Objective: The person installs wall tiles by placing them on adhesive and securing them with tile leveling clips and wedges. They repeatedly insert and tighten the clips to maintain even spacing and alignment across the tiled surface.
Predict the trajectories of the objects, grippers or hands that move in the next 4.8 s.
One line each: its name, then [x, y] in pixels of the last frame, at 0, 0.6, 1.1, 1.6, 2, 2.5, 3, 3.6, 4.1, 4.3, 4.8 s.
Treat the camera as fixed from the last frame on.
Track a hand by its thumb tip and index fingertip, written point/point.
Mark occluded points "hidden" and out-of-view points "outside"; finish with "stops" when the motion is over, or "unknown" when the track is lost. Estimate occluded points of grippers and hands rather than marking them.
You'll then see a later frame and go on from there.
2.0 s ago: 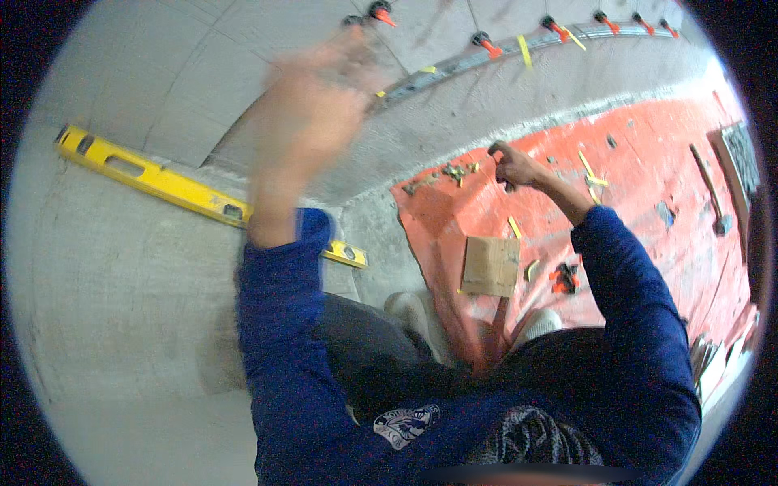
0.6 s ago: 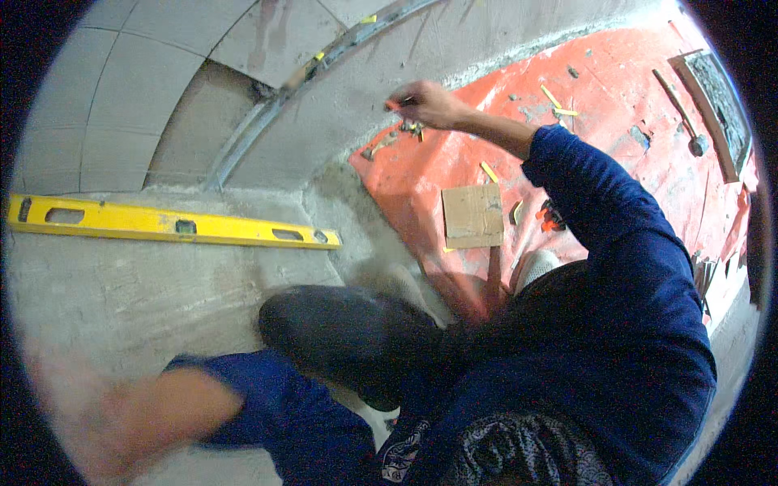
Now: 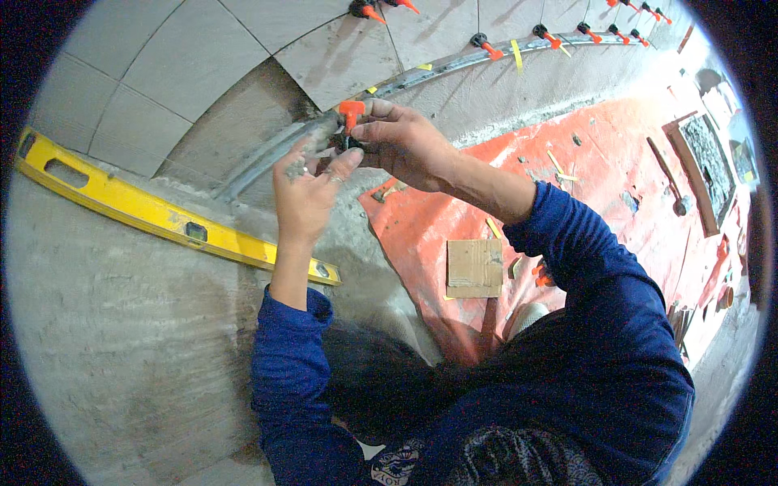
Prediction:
black and orange tile leveling clip: [349, 124] [385, 140] [348, 133] [353, 141] [359, 147] [251, 168] hidden hidden hidden hidden hidden
black and orange tile leveling clip: hidden [565, 249] [565, 249] [565, 249] [565, 249] [565, 249] [564, 249] [515, 153] [399, 107] [390, 121] [368, 115]
small dark utility knife: [323, 154] [359, 145] [321, 134] [320, 143] [336, 152] [212, 178] hidden hidden [361, 131] [353, 134] [330, 126]
left hand: [360, 150]/[347, 126] [383, 147]/[377, 118] [350, 146]/[340, 119] [346, 156]/[334, 133] [372, 164]/[358, 129] [233, 191]/[235, 169] [340, 374]/[337, 373] [359, 207]/[352, 181] [400, 122]/[383, 104] [389, 118]/[373, 103] [355, 116]/[343, 104]
right hand: [357, 124]/[346, 120] [393, 128]/[394, 121] [370, 146]/[365, 135] [361, 140]/[355, 138] [367, 165]/[350, 124] [484, 158]/[479, 148] [575, 262]/[570, 251] [508, 156]/[505, 151] [409, 141]/[412, 97] [398, 161]/[404, 122] [378, 125]/[384, 132]

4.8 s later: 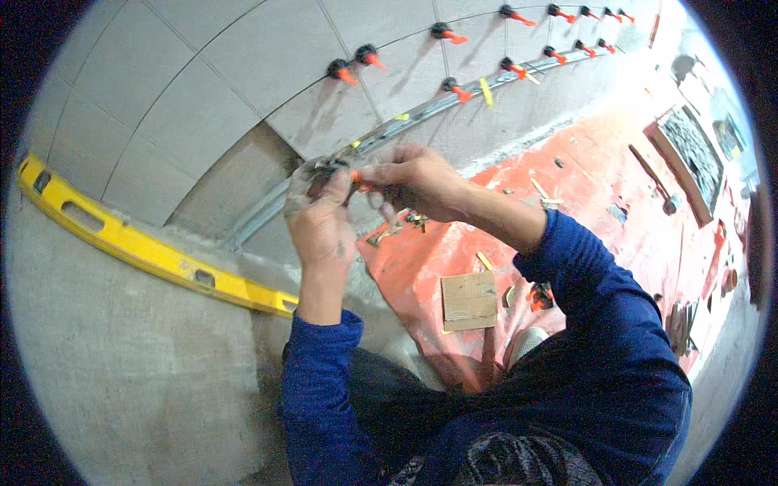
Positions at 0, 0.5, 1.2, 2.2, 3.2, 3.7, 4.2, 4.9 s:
black and orange tile leveling clip: [346, 175] [356, 155] [352, 157] [222, 171] [211, 166] [213, 164] [198, 169] [196, 172]
small dark utility knife: [319, 183] [302, 180] [324, 178] [278, 141] [290, 142] stops
left hand: [339, 173]/[328, 162] [309, 174]/[316, 168] [350, 172]/[329, 157] [267, 135]/[273, 131] [282, 131]/[287, 127] stops
right hand: [358, 181]/[365, 186] [360, 185]/[361, 162] [362, 168]/[367, 172] [314, 138]/[317, 128] [293, 128]/[302, 126] [296, 128]/[303, 124] [276, 121]/[288, 122] [283, 125]/[293, 123]

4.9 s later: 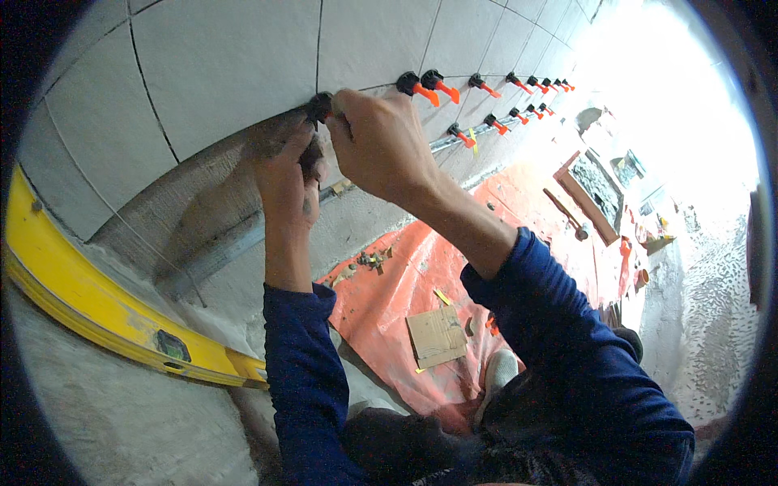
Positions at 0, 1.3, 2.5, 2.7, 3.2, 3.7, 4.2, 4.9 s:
black and orange tile leveling clip: [322, 108] [333, 111] [323, 109] [325, 109] [332, 118] [330, 109] [350, 106] [346, 105]
small dark utility knife: [311, 148] [307, 149] [307, 152] [307, 154] [309, 161] [308, 156] [296, 143] [295, 129]
left hand: [302, 127]/[304, 127] [296, 124]/[304, 134] [296, 133]/[299, 149] [299, 133]/[304, 145] [303, 137]/[310, 145] [299, 135]/[310, 143] [312, 131]/[318, 130] [314, 120]/[323, 122]
right hand: [337, 119]/[347, 121] [349, 122]/[354, 116] [332, 130]/[347, 122] [340, 117]/[346, 125] [340, 133]/[347, 137] [343, 114]/[342, 119] [369, 117]/[369, 111] [371, 107]/[364, 110]

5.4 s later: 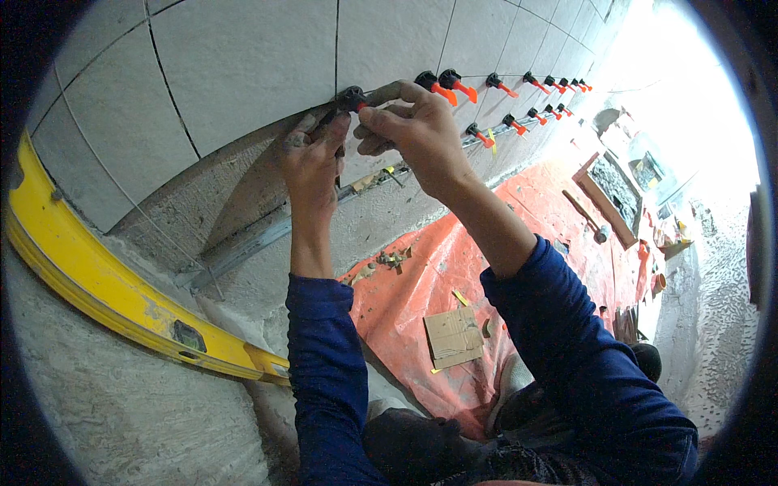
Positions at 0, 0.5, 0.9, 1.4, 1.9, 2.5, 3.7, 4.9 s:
left hand: [345, 120]/[339, 121] [348, 116]/[343, 122] [347, 116]/[343, 113] [353, 114]/[347, 116] [352, 118]/[345, 115] [351, 116]/[345, 116] [341, 97]/[367, 108] [342, 109]/[368, 107]
right hand: [362, 113]/[363, 104] [362, 128]/[375, 111] [362, 125]/[374, 106] [361, 124]/[385, 112] [359, 125]/[371, 104] [364, 122]/[380, 111] [369, 123]/[379, 113] [375, 114]/[385, 109]

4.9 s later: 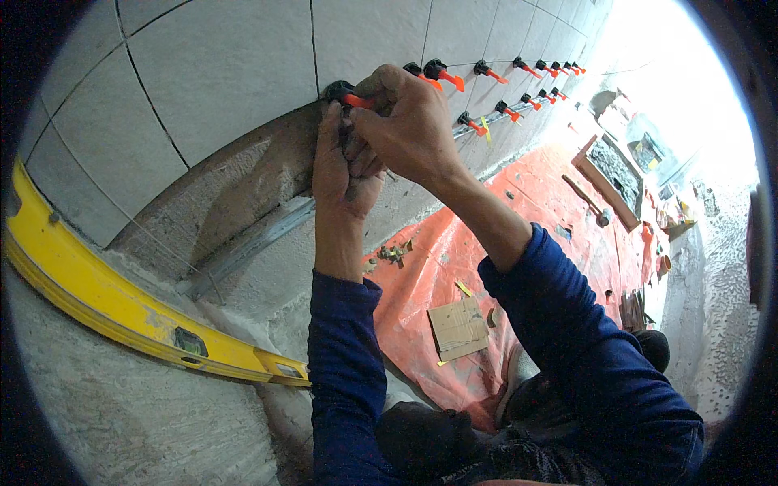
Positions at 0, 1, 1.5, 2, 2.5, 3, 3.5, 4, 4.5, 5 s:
black and orange tile leveling clip: [345, 96] [345, 97] [344, 96] [342, 99] [341, 100] [339, 104] [329, 107] [330, 107] [331, 106] [337, 111]
left hand: [328, 107]/[354, 104] [323, 107]/[353, 110] [325, 112]/[360, 107] [315, 116]/[358, 93] [321, 108]/[343, 118] [328, 101]/[332, 126] [327, 113]/[333, 80] [323, 88]/[332, 75] [318, 108]/[352, 111] [335, 97]/[357, 104]

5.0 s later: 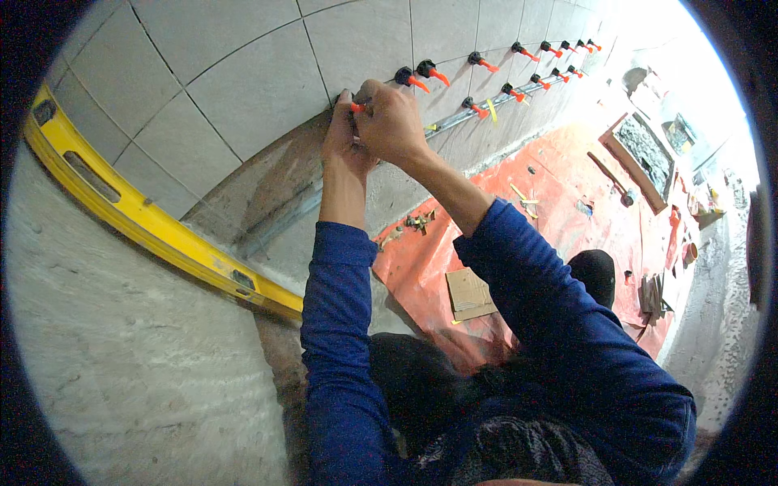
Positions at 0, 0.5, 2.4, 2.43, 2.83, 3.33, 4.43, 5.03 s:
left hand: [349, 98]/[368, 101] [329, 115]/[355, 114] [336, 120]/[338, 123] [337, 121]/[336, 123] [342, 117]/[334, 112] [333, 116]/[325, 117] [316, 122]/[297, 118] [303, 120]/[288, 123]
right hand: [359, 111]/[367, 108] [361, 118]/[363, 108] [364, 118]/[367, 106] [363, 119]/[366, 106] [362, 122]/[369, 105] [367, 136]/[374, 118] [376, 173]/[385, 146] [369, 165]/[389, 140]

